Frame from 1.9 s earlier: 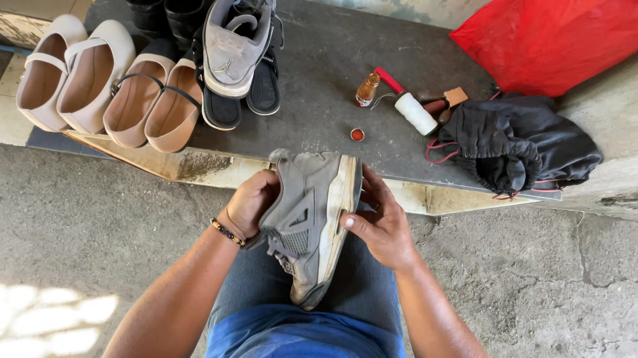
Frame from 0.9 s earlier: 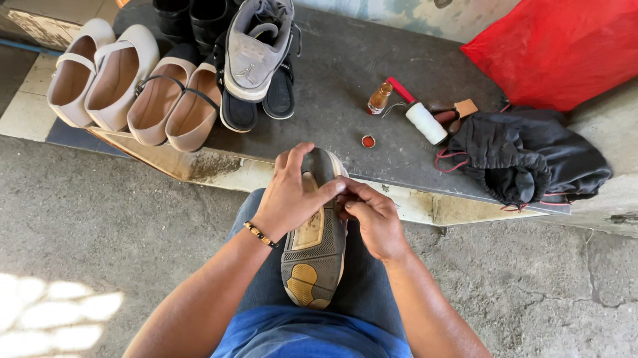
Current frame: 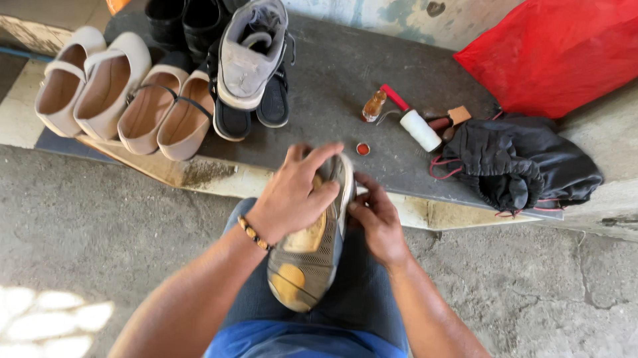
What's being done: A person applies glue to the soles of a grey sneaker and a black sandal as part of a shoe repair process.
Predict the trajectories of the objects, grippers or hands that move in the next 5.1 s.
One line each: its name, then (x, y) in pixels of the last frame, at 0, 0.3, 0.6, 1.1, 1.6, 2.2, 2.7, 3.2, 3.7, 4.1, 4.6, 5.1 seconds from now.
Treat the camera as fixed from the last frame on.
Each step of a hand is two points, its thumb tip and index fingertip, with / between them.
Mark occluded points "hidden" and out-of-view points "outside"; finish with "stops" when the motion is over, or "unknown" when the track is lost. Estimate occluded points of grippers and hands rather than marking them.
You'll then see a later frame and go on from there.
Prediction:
grey sneaker: (311, 234) (275, 240) (277, 233) (277, 226) stops
left hand: (335, 193)/(344, 155) (315, 208)/(322, 175) (319, 181)/(315, 163) (306, 172)/(301, 156) (311, 174)/(302, 156) (309, 173)/(301, 157) (308, 172)/(305, 158) (313, 175)/(309, 159) (311, 178)/(311, 165) (315, 174)/(309, 160) (317, 175)/(310, 161) (309, 173)/(307, 163)
right hand: (353, 211)/(358, 181) (325, 226)/(329, 203) (353, 197)/(355, 179) (354, 160)/(361, 146) (352, 158)/(364, 144) (363, 169)/(366, 150) (361, 196)/(342, 167) (330, 213)/(322, 182) (313, 250)/(305, 203) (314, 245)/(307, 208) (313, 247)/(306, 223) (301, 263)/(292, 232)

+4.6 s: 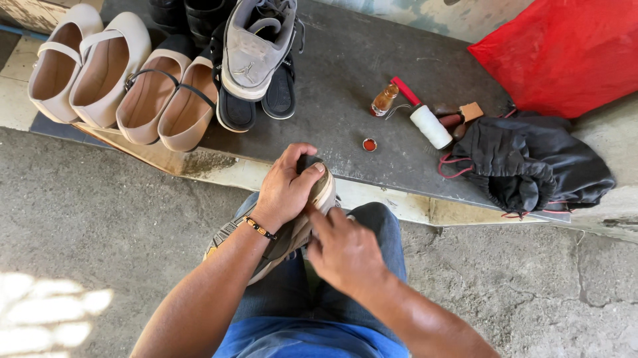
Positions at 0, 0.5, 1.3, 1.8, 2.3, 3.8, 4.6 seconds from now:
left hand: (324, 173)/(317, 158) (316, 171)/(313, 160) (329, 180)/(316, 162) (327, 178)/(315, 162) (320, 170)/(315, 158) (308, 158)/(311, 151) (310, 164)/(314, 161)
right hand: (318, 247)/(311, 221) (306, 264)/(297, 231) (360, 152)/(365, 146) (373, 164)/(374, 144) (393, 181)/(372, 151) (306, 244)/(306, 195) (303, 257)/(301, 215)

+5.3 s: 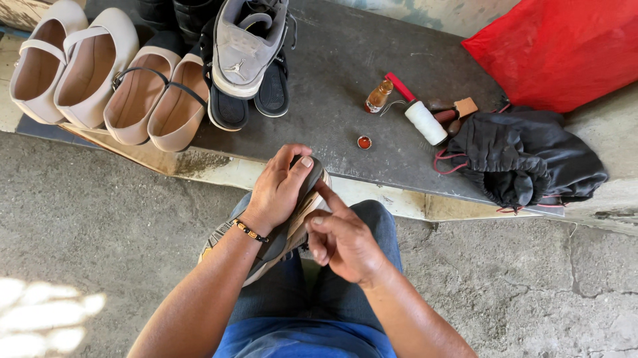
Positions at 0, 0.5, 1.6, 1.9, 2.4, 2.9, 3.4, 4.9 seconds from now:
grey sneaker: (279, 224) (276, 224) (276, 225) (275, 224) (276, 226) (277, 226) (277, 225) (316, 217)
left hand: (310, 162)/(313, 155) (315, 165)/(316, 158) (312, 163)/(313, 157) (312, 165)/(314, 159) (317, 169)/(316, 162) (317, 169)/(317, 161) (310, 170)/(315, 165) (278, 209)/(296, 183)
right hand: (314, 227)/(315, 188) (335, 229)/(322, 197) (314, 232)/(315, 195) (325, 220)/(325, 184) (337, 217)/(327, 177) (352, 225)/(333, 197) (334, 260)/(326, 225) (378, 238)/(420, 179)

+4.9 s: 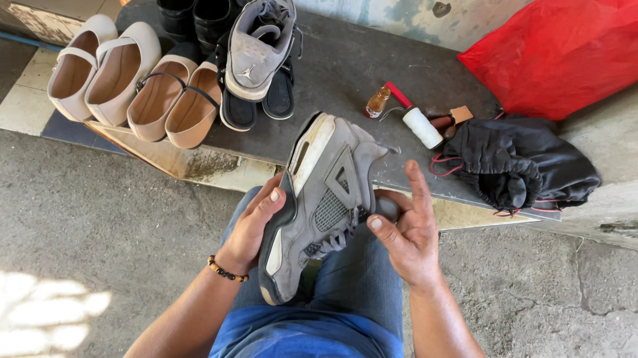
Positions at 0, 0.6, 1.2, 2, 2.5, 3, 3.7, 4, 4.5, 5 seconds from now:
grey sneaker: (317, 204) (290, 145) (307, 106) (329, 177) (309, 18) (361, 15) (350, 30) (339, 35) stops
grey sneaker: (259, 47) (259, 47) (259, 47) (259, 47) (259, 47) (259, 47) (259, 47) (259, 47) (260, 27) outside
left hand: (282, 193)/(300, 173) (235, 149)/(285, 119) (266, 144)/(275, 107) (296, 161)/(335, 74) outside outside/(323, 12) (323, 34)/(314, 44) (331, 81)/(314, 41) (260, 57)/(238, 37) (175, 30)/(148, 38)
right hand: (374, 225)/(414, 171) (342, 261)/(392, 196) (345, 230)/(398, 164) (428, 199)/(426, 159) (411, 203)/(421, 168) (353, 236)/(352, 217) (351, 232)/(351, 214) (352, 232)/(355, 214) (350, 231)/(353, 210) (345, 227)/(352, 200)

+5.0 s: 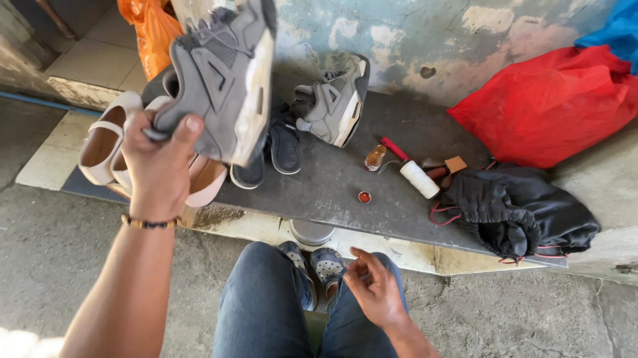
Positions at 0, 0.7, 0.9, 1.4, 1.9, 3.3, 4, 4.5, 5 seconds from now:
grey sneaker: (221, 85) (291, 227) (297, 247) (302, 267) (263, 282) (314, 306) (284, 230) (284, 227) (288, 226)
left hand: (196, 123)/(172, 127) (261, 257)/(259, 235) (275, 247)/(275, 244) (306, 247)/(269, 195) (243, 280)/(247, 237) (316, 306)/(292, 318) (294, 275)/(271, 253) (278, 254)/(273, 250) (289, 259)/(280, 251)
right hand: (349, 282)/(355, 254) (336, 286)/(409, 178) (354, 242)/(364, 172) (340, 240)/(347, 190) (338, 309)/(338, 238) (333, 301)/(342, 261) (309, 252)/(328, 213) (355, 242)/(365, 211) (359, 217)/(364, 200)

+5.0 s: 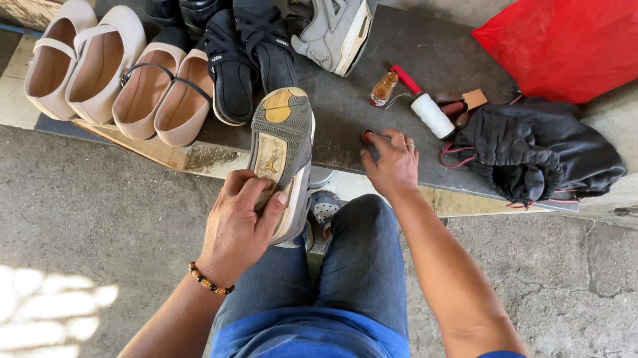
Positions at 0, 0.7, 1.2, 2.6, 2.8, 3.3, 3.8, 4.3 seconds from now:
right hand: (361, 157)/(367, 138) (358, 153)/(372, 136) (364, 159)/(366, 147) (277, 294)/(276, 235) (288, 275)/(282, 233) (296, 260)/(279, 223) (279, 292)/(271, 245) (295, 268)/(282, 219)

